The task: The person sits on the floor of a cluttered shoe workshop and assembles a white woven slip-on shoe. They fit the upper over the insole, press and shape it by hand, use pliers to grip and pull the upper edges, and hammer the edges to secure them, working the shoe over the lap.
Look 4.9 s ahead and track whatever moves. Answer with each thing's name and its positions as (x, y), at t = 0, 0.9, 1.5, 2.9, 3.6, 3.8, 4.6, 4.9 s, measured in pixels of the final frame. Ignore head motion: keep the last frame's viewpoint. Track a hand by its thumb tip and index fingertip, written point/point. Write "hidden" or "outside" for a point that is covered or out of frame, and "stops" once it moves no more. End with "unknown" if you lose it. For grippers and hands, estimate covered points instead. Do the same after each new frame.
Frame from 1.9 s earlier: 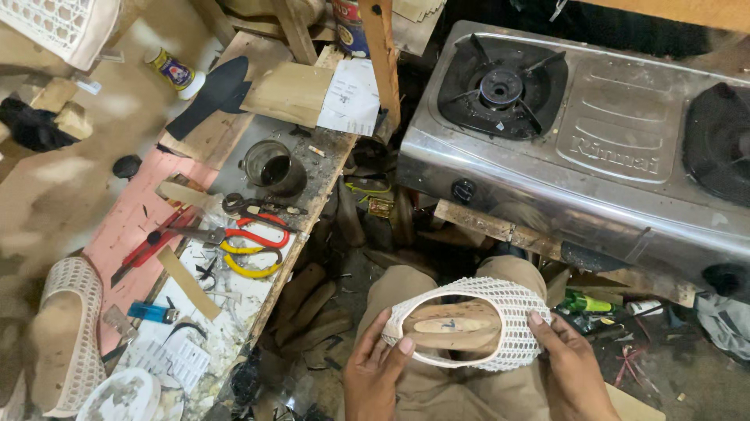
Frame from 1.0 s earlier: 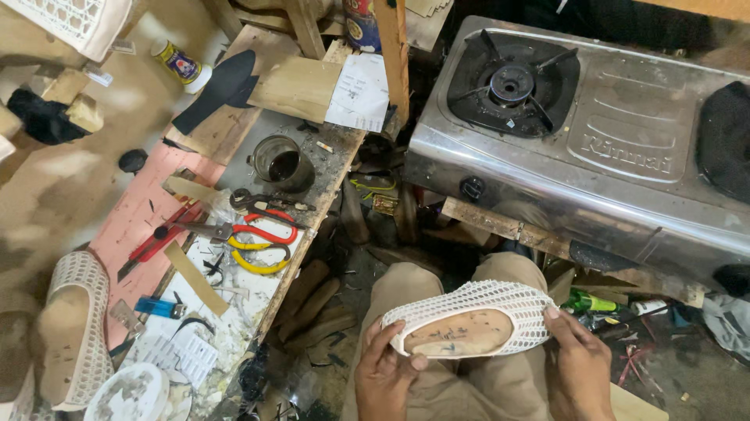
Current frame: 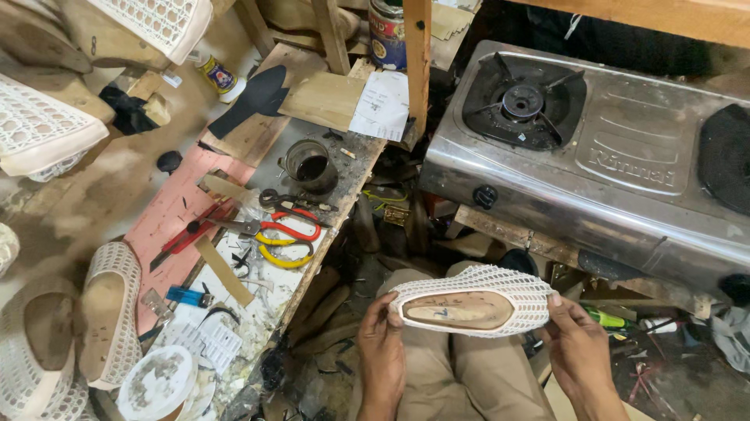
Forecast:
white woven slip-on shoe on a wooden last: (471, 302) (430, 319) (340, 359) (394, 316) (349, 324) (349, 330) (382, 302) (408, 306)
dark metal lasting pliers: (295, 205) (295, 205) (285, 206) (438, 310) (382, 307) (376, 319) outside outside
cobbler's hammer with black-wrapped handle: hidden outside outside outside outside outside outside (505, 330)
left hand: (393, 315)/(394, 296) (481, 339)/(425, 296) (314, 345)/(319, 317) (397, 317)/(393, 281) (354, 325)/(350, 272) (338, 299)/(358, 282) (364, 263)/(368, 246) (393, 273)/(397, 249)
right hand: (558, 299)/(545, 296) (479, 322)/(478, 306) (284, 240)/(279, 213) (446, 331)/(441, 309) (407, 339)/(397, 302) (394, 349)/(380, 310) outside (485, 338)/(474, 328)

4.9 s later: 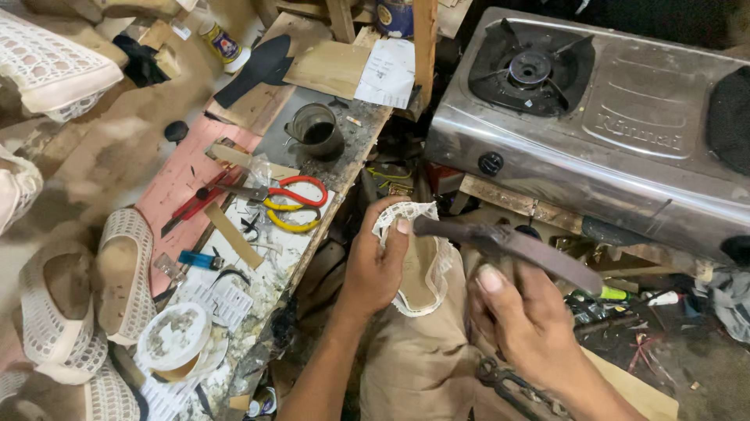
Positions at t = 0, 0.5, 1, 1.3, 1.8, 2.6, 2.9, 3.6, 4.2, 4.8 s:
white woven slip-on shoe on a wooden last: (415, 257) (418, 255) (374, 254) (418, 279) (455, 313) (471, 344) (467, 345) (452, 266) (446, 274) (478, 263)
dark metal lasting pliers: (518, 387) (518, 387) (518, 387) (518, 387) (518, 387) (518, 387) (518, 387) (518, 387) (518, 387) (541, 310)
cobbler's hammer with black-wrapped handle: (511, 262) (490, 290) (426, 385) (435, 384) stops
left hand: (401, 224)/(404, 203) (428, 246)/(413, 200) (356, 234)/(334, 208) (385, 254)/(368, 225) (408, 264)/(390, 214) (428, 315)/(438, 314) (427, 316)/(438, 315) (472, 309)/(483, 292) (452, 264)/(440, 234) (475, 268)/(463, 228)
right hand: (491, 280)/(479, 275) (462, 286)/(457, 259) (438, 385)/(443, 334) (485, 314)/(474, 291) (528, 333)/(482, 319) (511, 321)/(492, 313) (509, 316)/(489, 315) (484, 259)/(473, 239) (517, 325)/(516, 313) (528, 317)/(527, 309)

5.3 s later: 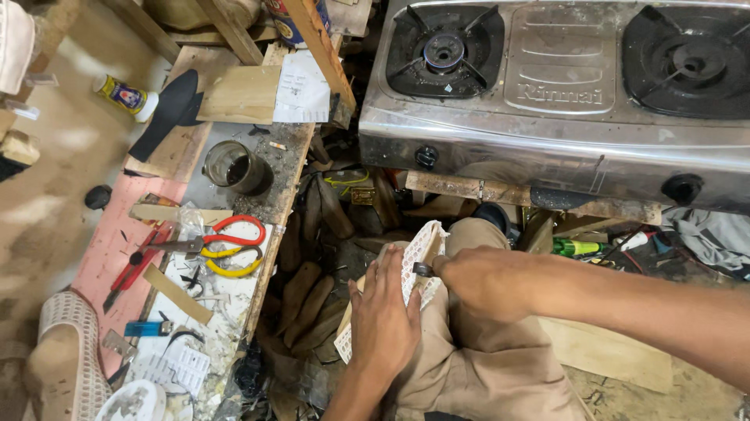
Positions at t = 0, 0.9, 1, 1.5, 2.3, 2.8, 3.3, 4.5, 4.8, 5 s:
white woven slip-on shoe on a wooden last: (398, 287) (398, 294) (407, 289) (411, 302) (377, 257) (387, 317) (400, 280) (396, 289) (414, 298) (428, 310)
dark metal lasting pliers: (434, 271) (416, 270) (437, 284) (528, 379) (497, 378) (450, 376) (417, 309) (421, 375) (449, 399) (449, 399)
left hand: (418, 293)/(395, 251) (393, 255)/(396, 242) (397, 260)/(396, 243) (410, 280)/(405, 244) (373, 278)/(361, 250) (371, 372)/(349, 329) (387, 329)/(368, 294) (370, 322)/(363, 281) (378, 343)/(377, 298) (420, 356)/(396, 289)
right hand: (470, 293)/(450, 274) (448, 287)/(435, 271) (472, 306)/(458, 284) (457, 419)/(446, 382) (494, 396)/(496, 359) (438, 396)/(438, 377) (417, 329)/(428, 320) (428, 391)/(430, 370) (446, 311)/(440, 249) (447, 339)/(422, 290)

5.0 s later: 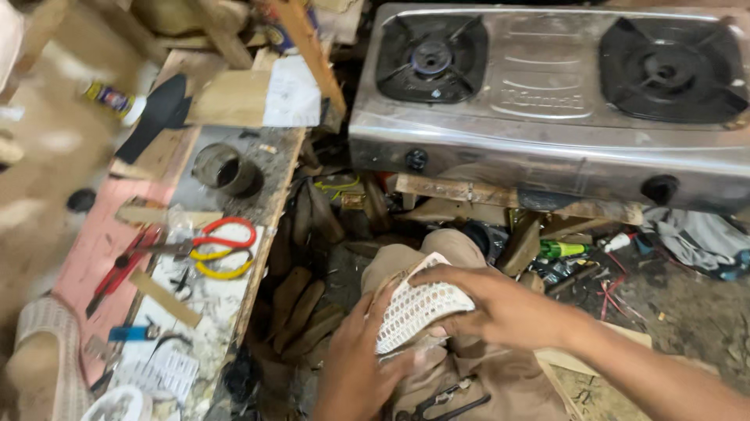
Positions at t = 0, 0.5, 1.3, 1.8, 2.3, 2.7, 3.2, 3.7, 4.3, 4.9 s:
white woven slip-on shoe on a wooden last: (420, 306) (407, 326) (390, 332) (395, 270) (463, 95) (440, 66) (406, 170) (369, 276) (356, 319) (359, 324)
dark metal lasting pliers: (443, 403) (443, 403) (443, 403) (443, 403) (443, 403) (443, 403) (443, 403) (419, 412) (428, 325) (371, 285)
left hand: (413, 352)/(388, 287) (387, 361)/(388, 297) (387, 332)/(388, 314) (372, 281)/(369, 257) (408, 270)/(405, 246) (391, 252)/(393, 236) (356, 224)/(357, 204) (363, 233)/(351, 209) (355, 270)/(347, 253) (337, 271)/(353, 261)
right hand: (439, 333)/(414, 285) (452, 352)/(426, 310) (461, 358)/(445, 290) (433, 340)/(445, 283) (479, 106)/(492, 75) (446, 53)/(450, 35) (444, 157)/(439, 131) (435, 398)/(412, 388) (411, 335)/(418, 325) (402, 308)/(389, 289)

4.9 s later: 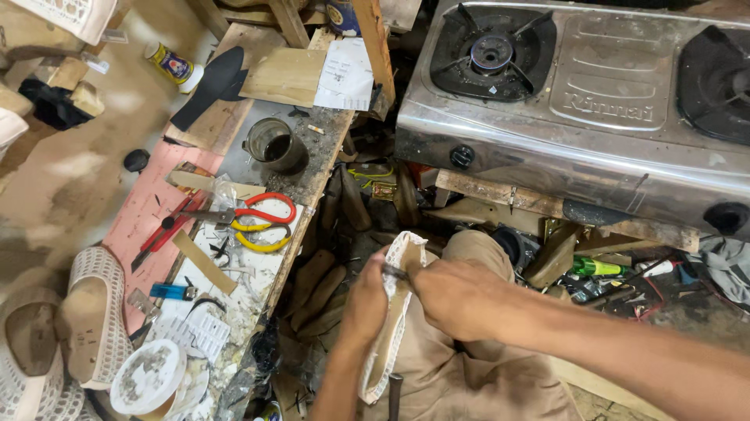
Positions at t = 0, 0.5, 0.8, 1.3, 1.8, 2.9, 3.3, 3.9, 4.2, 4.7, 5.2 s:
white woven slip-on shoe on a wooden last: (391, 313) (385, 300) (386, 300) (391, 312) (387, 311) (395, 309) (383, 315) (383, 316) (390, 318) (396, 273) (394, 283)
dark metal lasting pliers: (405, 276) (448, 262) (446, 273) (424, 281) (420, 279) (422, 262) (414, 263) (414, 262) (426, 254) (405, 233) (398, 241)
left hand: (376, 258)/(391, 250) (412, 263)/(403, 243) (412, 266)/(401, 244) (395, 264)/(401, 250) (396, 266)/(395, 245) (406, 264)/(401, 235) (389, 254)/(401, 245) (394, 250)/(404, 247) (403, 261)/(401, 247) (378, 229)/(390, 211) (365, 246)/(371, 213)
right hand: (440, 304)/(427, 283) (426, 269)/(423, 265) (422, 272)/(429, 288) (466, 308)/(435, 261) (444, 291)/(435, 275) (451, 275)/(442, 258) (443, 272)/(424, 252) (443, 282)/(431, 259) (445, 277)/(440, 264) (447, 250)/(433, 231) (438, 265)/(427, 242)

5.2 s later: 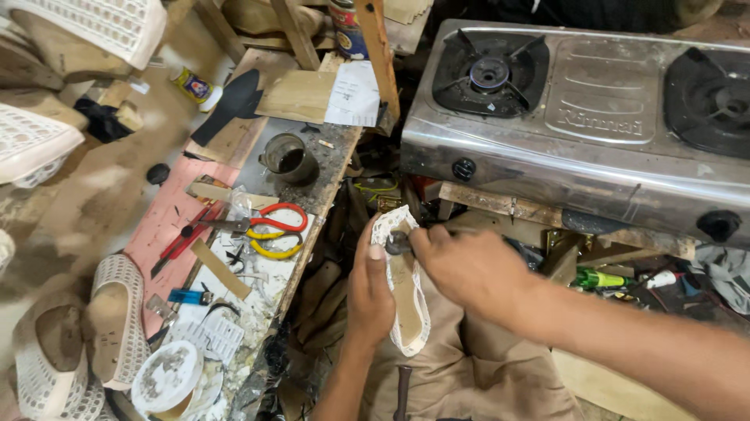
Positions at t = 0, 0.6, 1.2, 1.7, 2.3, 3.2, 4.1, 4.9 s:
white woven slip-on shoe on a wooden last: (402, 281) (382, 294) (393, 300) (374, 279) (445, 311) (400, 320) (392, 310) (396, 297)
dark metal lasting pliers: (404, 244) (383, 266) (414, 290) (430, 292) (509, 298) (436, 317) (416, 300) (431, 297)
left hand: (375, 246)/(380, 217) (353, 256)/(368, 236) (372, 269)/(387, 244) (349, 261)/(347, 234) (467, 316)/(446, 276) (403, 331)/(394, 286) (388, 312)/(382, 274) (375, 291)/(394, 264)
right hand: (442, 264)/(432, 243) (423, 286)/(412, 261) (392, 301)/(396, 300) (412, 293)/(397, 292) (476, 288)/(488, 317) (448, 359)/(445, 333) (452, 343)/(440, 320) (421, 312)/(424, 308)

